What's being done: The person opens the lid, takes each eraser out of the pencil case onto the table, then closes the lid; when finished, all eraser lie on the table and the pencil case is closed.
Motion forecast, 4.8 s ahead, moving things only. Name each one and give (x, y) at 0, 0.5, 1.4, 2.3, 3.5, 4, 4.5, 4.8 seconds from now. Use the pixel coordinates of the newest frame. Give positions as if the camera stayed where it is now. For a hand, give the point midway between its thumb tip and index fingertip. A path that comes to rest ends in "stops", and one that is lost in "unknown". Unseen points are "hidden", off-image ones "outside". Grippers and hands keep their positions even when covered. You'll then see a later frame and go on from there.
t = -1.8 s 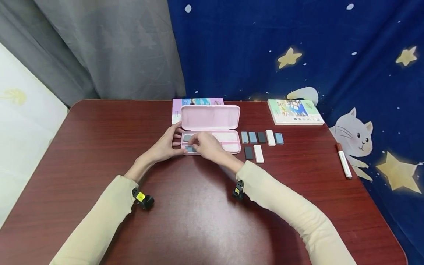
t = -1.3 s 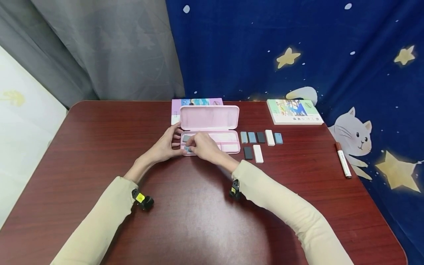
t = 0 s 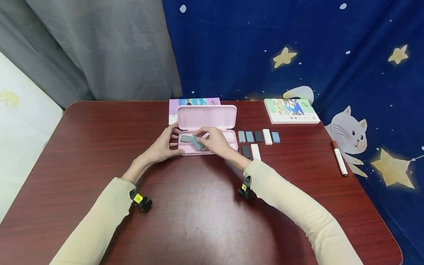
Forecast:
blue eraser: (197, 144) (208, 140) (224, 141) (244, 144) (263, 152) stops
right hand: (191, 138) (203, 135) (220, 136) (240, 139) (261, 147) (262, 148) (259, 144) (238, 137)

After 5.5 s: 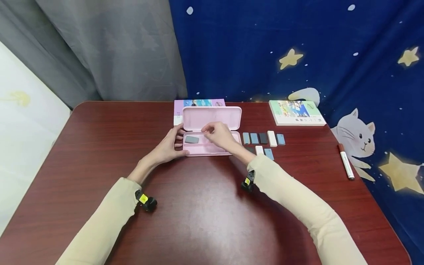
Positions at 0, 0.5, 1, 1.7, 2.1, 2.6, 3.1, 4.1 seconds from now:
grey-blue eraser: (191, 139) (189, 140) (188, 139) (197, 133) (208, 135) (237, 138) (265, 144) (280, 154)
right hand: (200, 133) (186, 137) (184, 137) (191, 128) (203, 130) (233, 134) (261, 139) (278, 148)

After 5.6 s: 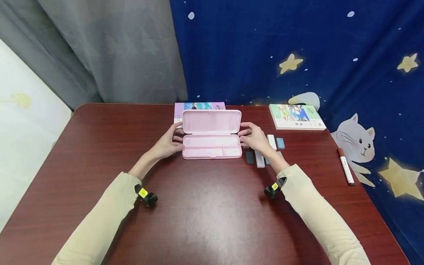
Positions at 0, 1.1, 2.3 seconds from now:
pink pencil case: (212, 135) (212, 144) (210, 144)
left hand: (179, 135) (180, 144) (198, 148)
right hand: (236, 131) (231, 140) (216, 150)

